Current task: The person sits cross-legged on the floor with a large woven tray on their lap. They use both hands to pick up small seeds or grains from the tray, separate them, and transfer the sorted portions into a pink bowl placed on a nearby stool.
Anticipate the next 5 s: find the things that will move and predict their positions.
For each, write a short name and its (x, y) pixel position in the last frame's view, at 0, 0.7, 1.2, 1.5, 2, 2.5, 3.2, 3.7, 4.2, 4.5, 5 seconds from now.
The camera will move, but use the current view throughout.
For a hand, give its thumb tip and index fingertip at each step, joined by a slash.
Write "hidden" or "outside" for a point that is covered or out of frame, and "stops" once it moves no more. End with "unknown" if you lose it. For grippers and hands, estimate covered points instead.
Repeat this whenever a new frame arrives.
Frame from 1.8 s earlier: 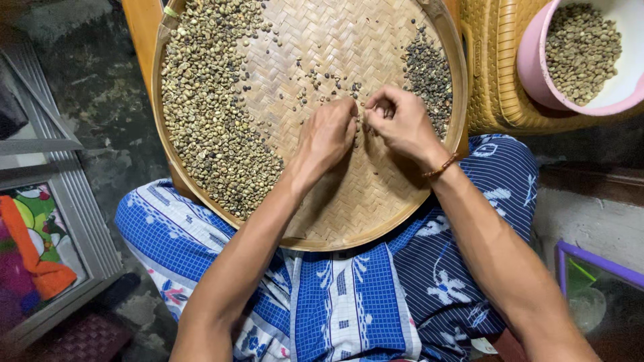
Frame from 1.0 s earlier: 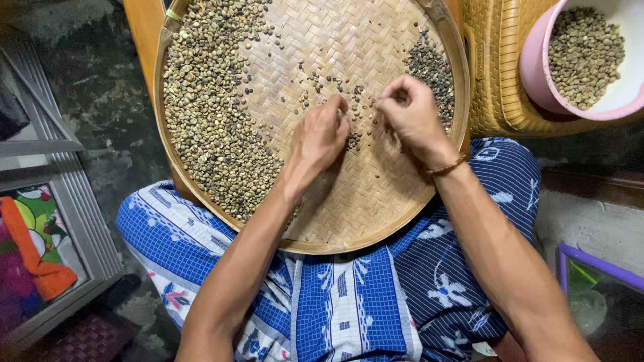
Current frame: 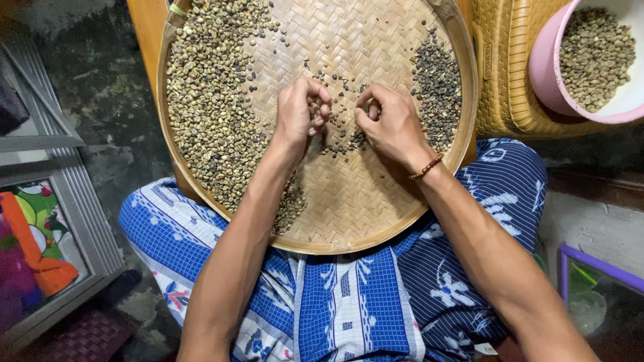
handful of pale coffee beans: (315, 111) hidden hidden hidden hidden hidden hidden (304, 82) hidden hidden hidden
handful of pale coffee beans: hidden (375, 117) hidden hidden hidden hidden hidden hidden hidden hidden (402, 115)
left hand: (312, 81)/(327, 96) (342, 135)/(339, 134) (329, 112)/(328, 116) (340, 125)/(332, 123) (336, 111)/(335, 112) (303, 89)/(307, 91) (322, 79)/(315, 76) (323, 77)/(317, 81) (344, 131)/(339, 129) (327, 127)/(323, 124) (338, 142)/(332, 151)
right hand: (364, 110)/(364, 108) (363, 118)/(367, 116) (376, 103)/(380, 103) (377, 112)/(380, 109) (387, 98)/(390, 97) (369, 90)/(374, 91) (364, 74)/(365, 73) (382, 129)/(383, 128) (370, 141)/(370, 140) (366, 150)/(369, 148) (386, 122)/(390, 123)

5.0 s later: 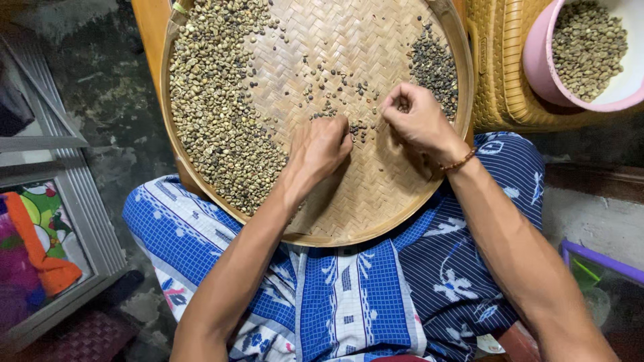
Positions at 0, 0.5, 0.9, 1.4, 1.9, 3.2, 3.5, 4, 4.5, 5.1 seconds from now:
handful of pale coffee beans: hidden hidden (317, 123) (296, 97) hidden hidden (344, 94) (607, 49) hidden hidden
handful of pale coffee beans: (401, 105) (393, 114) (386, 112) (377, 109) hidden hidden (429, 116) outside hidden hidden
left hand: (339, 133)/(333, 141) (339, 131)/(337, 131) (322, 101)/(324, 106) (308, 97)/(306, 90) (319, 101)/(318, 101) (333, 109)/(328, 112) (347, 69)/(348, 75) outside/(632, 20) (637, 0)/(622, 10) (275, 91)/(288, 92)
right hand: (386, 112)/(389, 113) (376, 117)/(379, 116) (363, 125)/(367, 123) (361, 118)/(363, 116) (353, 91)/(356, 90) (371, 85)/(373, 87) (407, 103)/(408, 108) outside (638, 21)/(622, 4) (301, 156)/(304, 103)

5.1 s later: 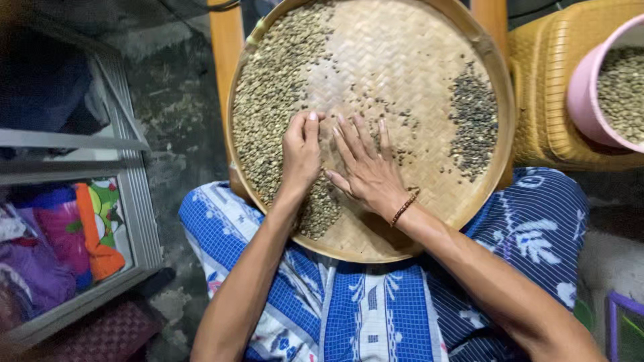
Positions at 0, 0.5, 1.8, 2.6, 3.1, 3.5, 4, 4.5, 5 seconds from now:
small heap of pale coffee beans: hidden hidden hidden (336, 131) (359, 136) (353, 137) (362, 129) stops
batch of dark coffee beans: (382, 126) (417, 130) (454, 133) hidden hidden hidden hidden hidden hidden
left hand: (312, 115)/(322, 117) (302, 107)/(316, 108) (287, 108)/(302, 101) (322, 116)/(321, 103) (342, 120)/(333, 96) (323, 126)/(342, 110) (347, 146)/(339, 142) (351, 146)/(352, 136) (360, 149)/(357, 141)
right hand: (329, 174)/(337, 127) (359, 135)/(394, 97) (348, 172)/(360, 117) (347, 133)/(345, 117) (371, 131)/(376, 105) (347, 164)/(362, 117) (353, 157)/(366, 111) (388, 152)/(388, 140) (407, 151)/(409, 148)

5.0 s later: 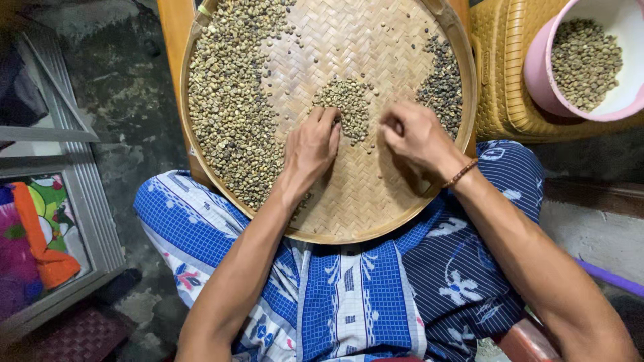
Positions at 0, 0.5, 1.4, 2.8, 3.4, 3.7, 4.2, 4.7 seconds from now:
left hand: (338, 126)/(335, 118) (338, 154)/(332, 151) (334, 153)/(332, 150) (324, 126)/(322, 124) (334, 160)/(325, 164) (327, 165)/(319, 158) (327, 133)/(321, 137) (336, 142)/(336, 135)
right hand: (386, 127)/(388, 124) (370, 145)/(375, 142) (376, 123)/(377, 122) (361, 143)/(362, 134) (357, 146)/(363, 142) (376, 120)/(377, 121) (357, 142)/(354, 132) (350, 143)/(356, 137)

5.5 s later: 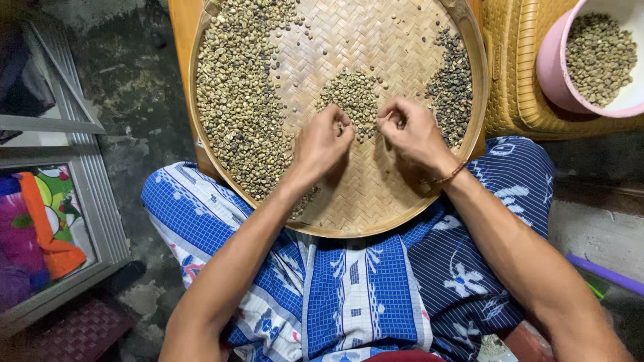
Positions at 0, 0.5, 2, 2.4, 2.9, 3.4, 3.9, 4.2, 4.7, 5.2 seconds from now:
left hand: (344, 130)/(343, 129) (343, 130)/(340, 129) (365, 145)/(355, 145) (348, 118)/(347, 123) (363, 148)/(356, 146) (358, 129)/(352, 128) (356, 127)/(350, 131) (337, 108)/(336, 113) (347, 131)/(343, 137) (329, 112)/(331, 125)
right hand: (384, 121)/(382, 118) (374, 129)/(374, 126) (396, 113)/(396, 113) (378, 139)/(382, 135) (383, 124)/(387, 122) (396, 103)/(398, 104) (371, 128)/(375, 124) (386, 110)/(387, 113) (373, 122)/(372, 120) (365, 129)/(371, 125)

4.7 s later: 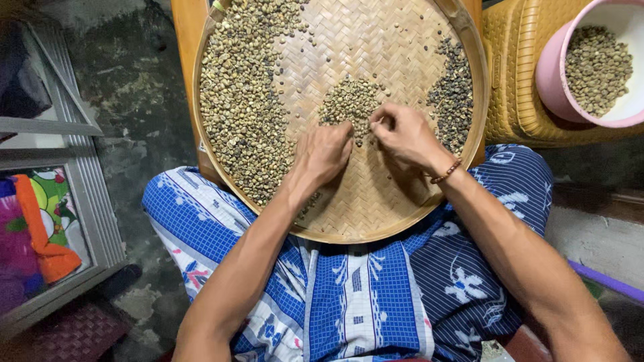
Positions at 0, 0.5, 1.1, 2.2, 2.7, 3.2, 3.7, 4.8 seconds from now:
handful of pale coffee beans: hidden hidden hidden (407, 108) (402, 112) (396, 116) (397, 112) hidden
left hand: (345, 134)/(341, 140) (328, 114)/(329, 127) (349, 137)/(347, 136) (348, 128)/(345, 127) (363, 143)/(356, 139) (360, 132)/(352, 138) (354, 146)/(344, 144) (337, 136)/(331, 139)
right hand: (371, 125)/(370, 123) (363, 132)/(369, 128) (370, 132)/(373, 127) (390, 114)/(392, 112) (377, 128)/(381, 127) (381, 117)/(383, 116) (377, 121)/(379, 121) (382, 110)/(384, 109)

